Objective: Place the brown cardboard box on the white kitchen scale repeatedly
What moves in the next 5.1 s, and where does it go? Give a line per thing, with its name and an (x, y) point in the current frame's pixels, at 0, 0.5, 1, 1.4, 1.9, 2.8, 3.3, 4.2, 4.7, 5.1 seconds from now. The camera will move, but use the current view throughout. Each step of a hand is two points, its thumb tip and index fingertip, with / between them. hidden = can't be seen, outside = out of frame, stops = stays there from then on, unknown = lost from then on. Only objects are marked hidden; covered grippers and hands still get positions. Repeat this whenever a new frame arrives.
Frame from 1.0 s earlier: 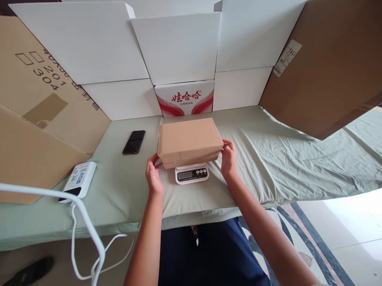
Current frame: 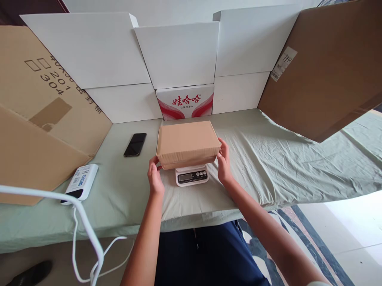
small brown cardboard box: (188, 144) (185, 122) (188, 126) (188, 127) (189, 128) (189, 123) (192, 141) (191, 144) stops
left hand: (153, 164)/(159, 156) (155, 135)/(162, 131) (158, 136)/(166, 135) (160, 136)/(167, 135) (160, 136)/(168, 135) (161, 139)/(168, 134) (160, 170)/(166, 155) (156, 171)/(163, 158) (156, 171)/(163, 157) (149, 170)/(154, 155)
right hand: (218, 153)/(218, 140) (203, 135)/(207, 121) (205, 134)/(209, 122) (206, 134)/(210, 122) (206, 134)/(210, 122) (205, 138)/(214, 122) (214, 159)/(222, 141) (216, 159)/(219, 144) (217, 157)/(219, 144) (228, 150)/(228, 143)

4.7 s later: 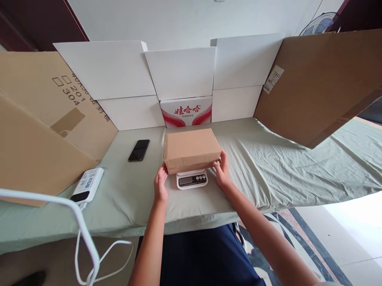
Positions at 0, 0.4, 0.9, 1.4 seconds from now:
left hand: (158, 173)/(165, 161) (153, 173)/(157, 159) (152, 172)/(158, 159) (158, 170)/(162, 160)
right hand: (215, 161)/(217, 149) (226, 155)/(226, 149) (223, 154)/(220, 152) (222, 156)/(218, 152)

